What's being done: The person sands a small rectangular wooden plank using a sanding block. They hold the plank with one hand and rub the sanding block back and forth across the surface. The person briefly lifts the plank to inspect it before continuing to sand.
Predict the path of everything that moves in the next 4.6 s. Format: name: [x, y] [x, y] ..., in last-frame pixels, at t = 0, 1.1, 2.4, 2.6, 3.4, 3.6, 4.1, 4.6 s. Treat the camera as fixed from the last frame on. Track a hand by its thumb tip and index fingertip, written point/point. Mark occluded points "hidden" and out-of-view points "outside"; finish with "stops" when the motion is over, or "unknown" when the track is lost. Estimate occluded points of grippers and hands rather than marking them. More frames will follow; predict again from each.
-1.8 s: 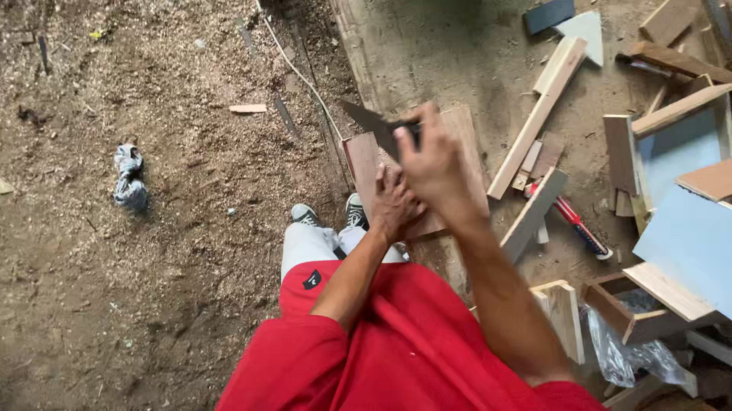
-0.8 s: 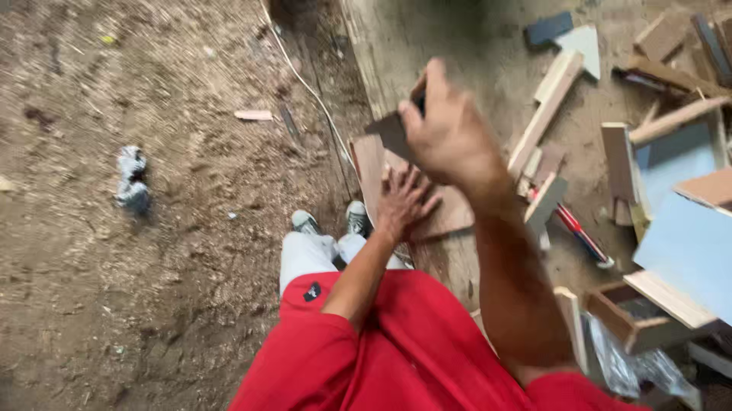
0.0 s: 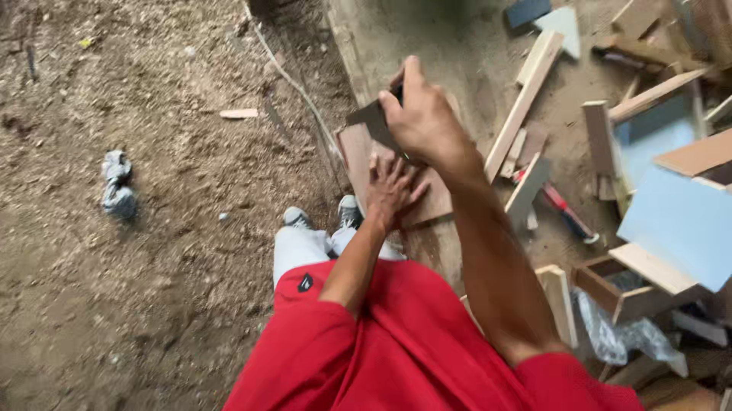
hand saw with black handle: [379, 119] [388, 133] [386, 126] [373, 112] [387, 123] [373, 112] [381, 121] [386, 127]
left hand: [427, 187]/[415, 167] [430, 193]/[423, 164] [422, 196]/[420, 165] [422, 199]/[416, 170] [427, 198]/[425, 174] [425, 203]/[426, 180] [428, 190]/[426, 168] [430, 196]/[429, 170]
right hand: [384, 100]/[404, 86] [398, 111]/[415, 100] [391, 115]/[408, 99] [369, 106]/[385, 92] [410, 118]/[430, 105] [373, 112]/[390, 98] [392, 111]/[410, 99] [392, 116]/[410, 103]

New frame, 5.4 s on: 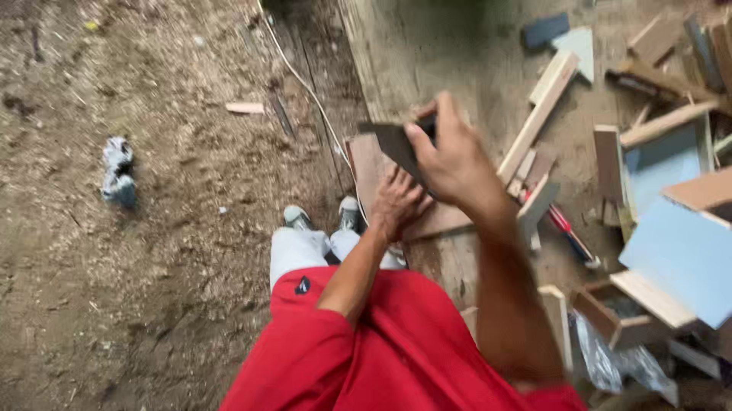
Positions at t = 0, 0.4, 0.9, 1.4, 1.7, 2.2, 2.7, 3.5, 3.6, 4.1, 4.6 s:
hand saw with black handle: [398, 142] [384, 128] [385, 126] [393, 128] [390, 132] [407, 143] [402, 150] [385, 136] [384, 129] [386, 131] [381, 127]
left hand: [430, 196]/[425, 174] [430, 199]/[428, 178] [429, 196]/[423, 180] [422, 193]/[418, 180] [356, 158]/[340, 160] [366, 152]/[358, 151] stops
right hand: [414, 124]/[431, 112] [389, 127]/[405, 115] [397, 125]/[411, 116] [408, 121]/[421, 113] [404, 126]/[417, 118] [433, 157]/[446, 138] [417, 153]/[430, 133] [389, 140]/[406, 124] [389, 137]/[404, 124] [383, 137]/[398, 122] [381, 134]/[396, 118]

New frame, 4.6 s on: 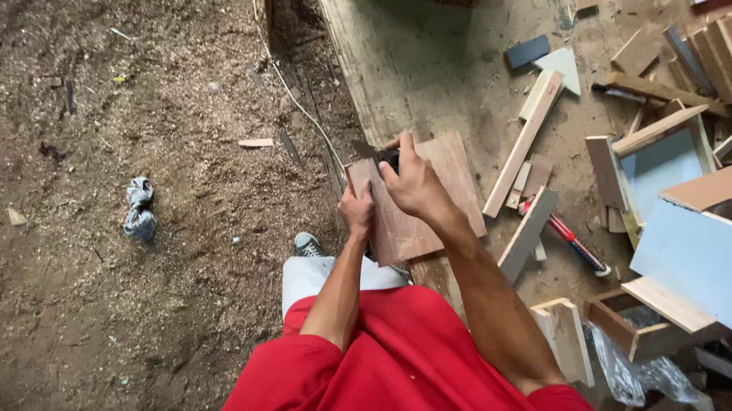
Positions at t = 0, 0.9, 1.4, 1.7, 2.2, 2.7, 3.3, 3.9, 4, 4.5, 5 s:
hand saw with black handle: [380, 156] [390, 169] [396, 174] [383, 158] [374, 152] [383, 156] [378, 164] [378, 160] [380, 153] stops
left hand: [368, 182]/[360, 182] [370, 180]/[360, 178] [369, 178]/[360, 180] [366, 175]/[357, 178] [359, 170]/[353, 174] [362, 172]/[354, 177] [366, 173]/[351, 168] [360, 172]/[352, 172] [360, 176]/[348, 174] [350, 157]/[348, 167] [340, 133]/[343, 146]
right hand: [380, 163]/[393, 147] [401, 177]/[416, 160] [416, 176]/[430, 157] [393, 161]/[406, 145] [381, 157]/[393, 141] [390, 148]/[405, 135] [388, 163]/[401, 145] [385, 175]/[396, 168] [390, 170]/[391, 161] [386, 164]/[389, 178] [394, 155]/[395, 168]

